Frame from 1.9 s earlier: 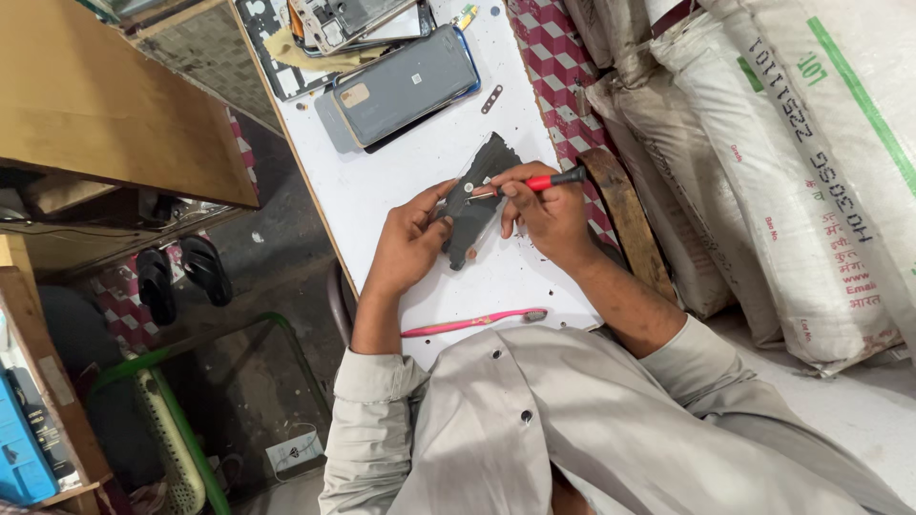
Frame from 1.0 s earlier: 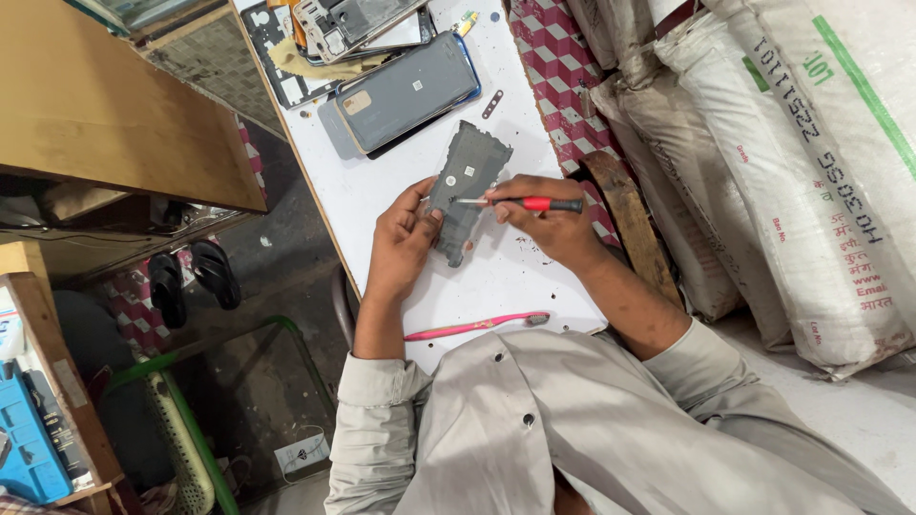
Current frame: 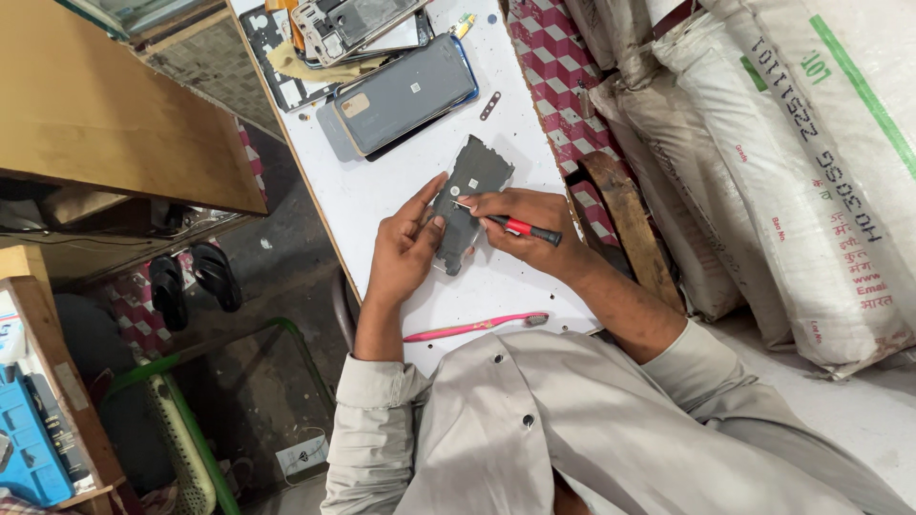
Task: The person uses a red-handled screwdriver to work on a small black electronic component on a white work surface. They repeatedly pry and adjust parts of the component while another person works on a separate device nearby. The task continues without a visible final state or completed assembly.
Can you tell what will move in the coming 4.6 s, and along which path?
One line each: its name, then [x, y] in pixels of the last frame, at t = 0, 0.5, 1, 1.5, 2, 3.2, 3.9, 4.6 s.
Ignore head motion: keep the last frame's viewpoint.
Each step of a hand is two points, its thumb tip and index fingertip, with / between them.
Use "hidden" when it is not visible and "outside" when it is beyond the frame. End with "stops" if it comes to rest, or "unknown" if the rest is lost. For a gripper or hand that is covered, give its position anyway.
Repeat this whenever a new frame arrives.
red-handled screwdriver: [511, 225] [513, 231] [508, 241] [513, 227] [506, 242] [511, 232] [529, 208] [620, 163]
right hand: [487, 223]/[477, 206] [489, 236]/[479, 225] [479, 242]/[477, 230] [484, 222]/[476, 204] [480, 242]/[476, 228] [485, 225]/[477, 209] [500, 208]/[496, 198] [588, 140]/[582, 132]

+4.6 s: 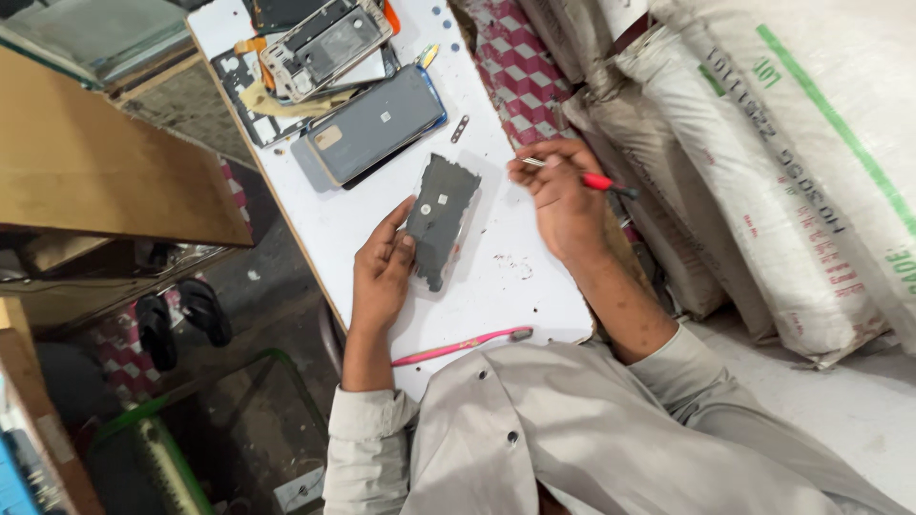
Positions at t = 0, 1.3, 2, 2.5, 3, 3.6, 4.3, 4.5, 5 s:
red-handled screwdriver: [584, 177] [628, 165] [647, 160] [530, 243] [482, 254] stops
right hand: [552, 157]/[546, 150] [614, 129]/[575, 131] [660, 132]/[590, 133] [488, 237]/[485, 226] [464, 258]/[450, 243] [463, 260]/[456, 247] stops

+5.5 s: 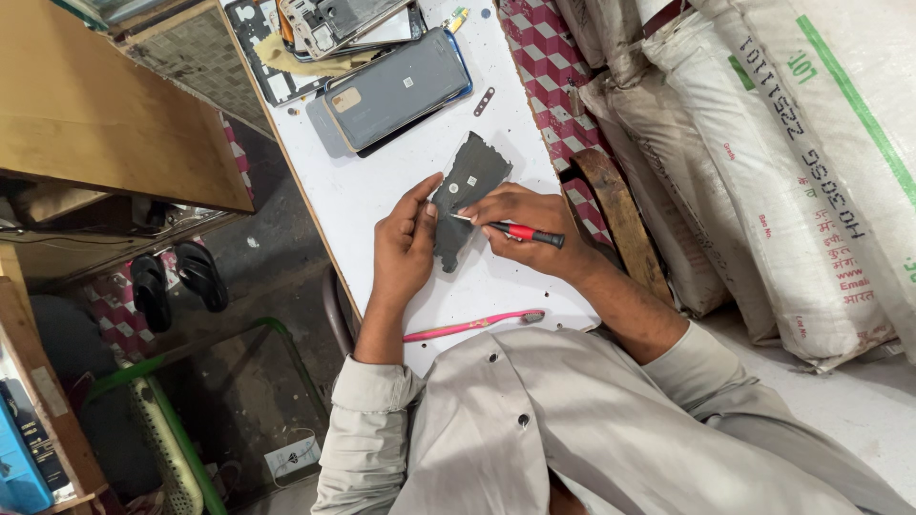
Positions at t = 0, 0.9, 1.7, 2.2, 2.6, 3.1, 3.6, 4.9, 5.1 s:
red-handled screwdriver: [512, 229] [514, 230] [512, 226] [514, 229] [510, 224] [528, 201] [518, 236] [510, 231] [508, 232]
pink toothbrush: [474, 325] [474, 325] [474, 325] [474, 325] [474, 325] [474, 325] [474, 325] [474, 302] [478, 302]
left hand: [436, 207]/[439, 177] [437, 206]/[440, 179] [434, 207]/[439, 177] [437, 207]/[440, 178] [437, 206]/[438, 176] [450, 212]/[443, 180] [465, 251]/[442, 206] stops
right hand: [486, 232]/[476, 220] [489, 232]/[481, 221] [488, 229]/[481, 217] [489, 230]/[482, 216] [487, 223]/[481, 211] [496, 197]/[493, 185] [485, 247]/[485, 225] [487, 234]/[478, 221] [482, 233]/[475, 219]

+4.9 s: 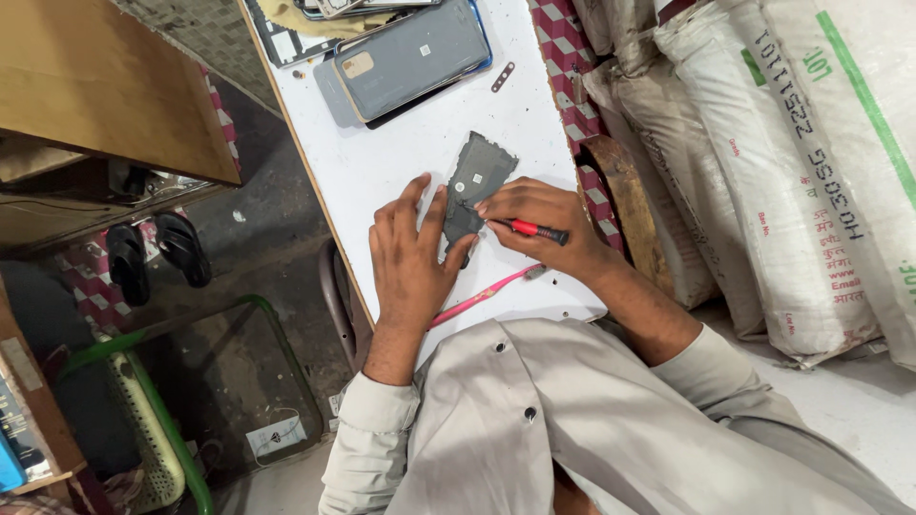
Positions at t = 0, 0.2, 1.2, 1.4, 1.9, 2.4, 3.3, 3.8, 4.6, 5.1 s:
red-handled screwdriver: [520, 226] [517, 226] [520, 214] [523, 204] [515, 220] [516, 217] [522, 212] [531, 221] [525, 226] [520, 224]
left hand: [473, 242]/[440, 191] [473, 243]/[445, 192] [469, 240]/[445, 199] [472, 242]/[445, 200] [474, 242]/[448, 199] [472, 240]/[447, 202] [474, 239]/[450, 199] [483, 241]/[457, 203] [480, 245]/[456, 211] [479, 240]/[451, 204]
right hand: [494, 227]/[486, 214] [489, 226]/[483, 212] [489, 211]/[486, 200] [493, 209]/[486, 193] [485, 221]/[481, 209] [485, 213]/[481, 202] [491, 213]/[483, 197] [496, 219]/[487, 203] [490, 222]/[486, 210] [485, 220]/[479, 208]

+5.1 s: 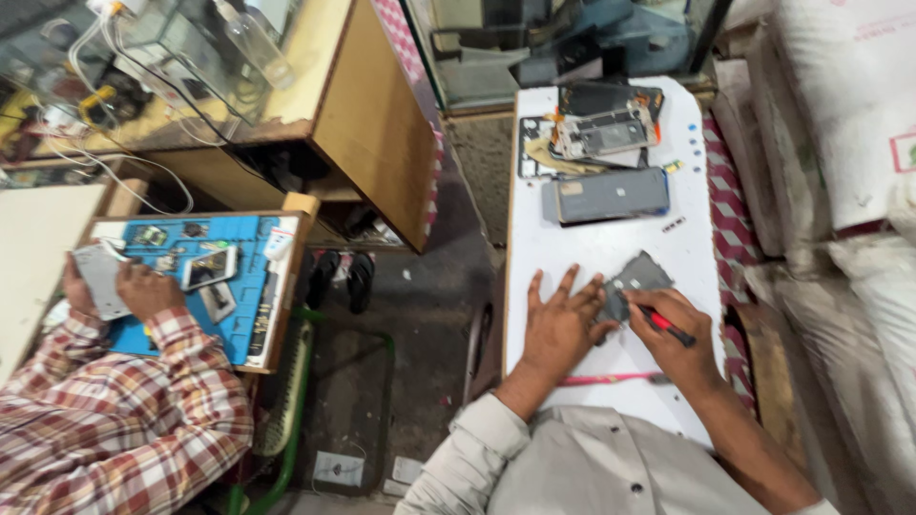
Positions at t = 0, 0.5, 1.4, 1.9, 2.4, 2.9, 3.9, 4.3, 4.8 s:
red-handled screwdriver: [658, 320] [655, 308] [664, 312] [651, 283] [654, 289] [660, 284] [663, 283] [674, 282] [663, 287]
black phone back panel: [625, 293] [623, 285] [622, 285] [620, 260] stops
left hand: [615, 327]/[602, 293] [617, 323]/[605, 282] [616, 321]/[607, 281] [600, 287]/[602, 263] stops
right hand: [630, 308]/[629, 297] [633, 304]/[636, 289] [635, 303]/[638, 292] [627, 276]/[630, 261] [630, 275]/[636, 266] [633, 273]/[636, 265] [639, 272]/[644, 264] [648, 271]/[652, 263] [640, 275]/[646, 267]

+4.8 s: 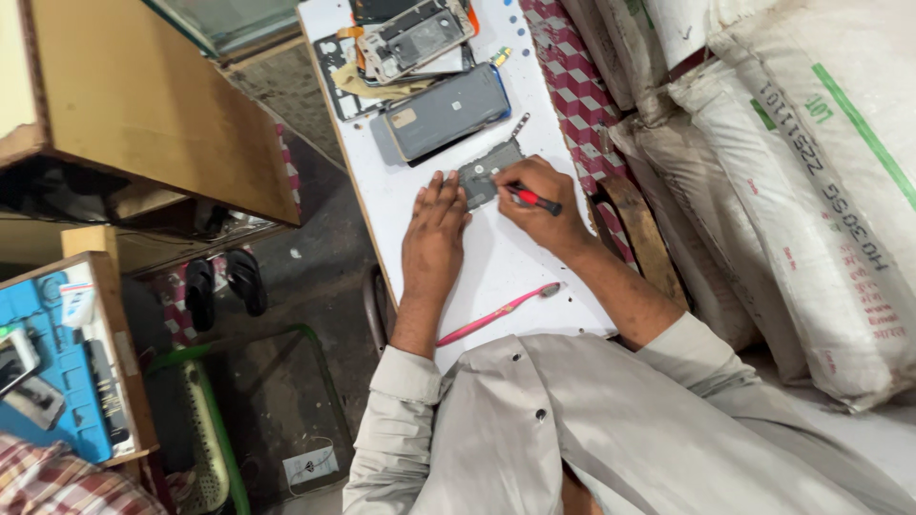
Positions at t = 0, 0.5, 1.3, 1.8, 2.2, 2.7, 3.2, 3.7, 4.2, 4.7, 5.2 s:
red-handled screwdriver: [525, 196] [554, 197] [561, 194] [547, 191] [535, 201] [520, 225] [531, 217] [523, 222] [530, 212] [521, 227] [527, 215]
left hand: [466, 217]/[463, 191] [479, 223]/[472, 195] [484, 221]/[480, 215] [338, 224]/[306, 217] [482, 229]/[469, 211] [490, 242]/[483, 222] [490, 236]/[483, 227] stops
right hand: [500, 191]/[502, 181] [518, 192]/[514, 178] [531, 194]/[526, 193] [523, 202]/[519, 189] [506, 210]/[503, 195] [492, 225]/[490, 212] [501, 212]/[499, 203] [497, 220]/[494, 211] [501, 206]/[501, 198] [495, 222]/[493, 211] [497, 210]/[498, 199]

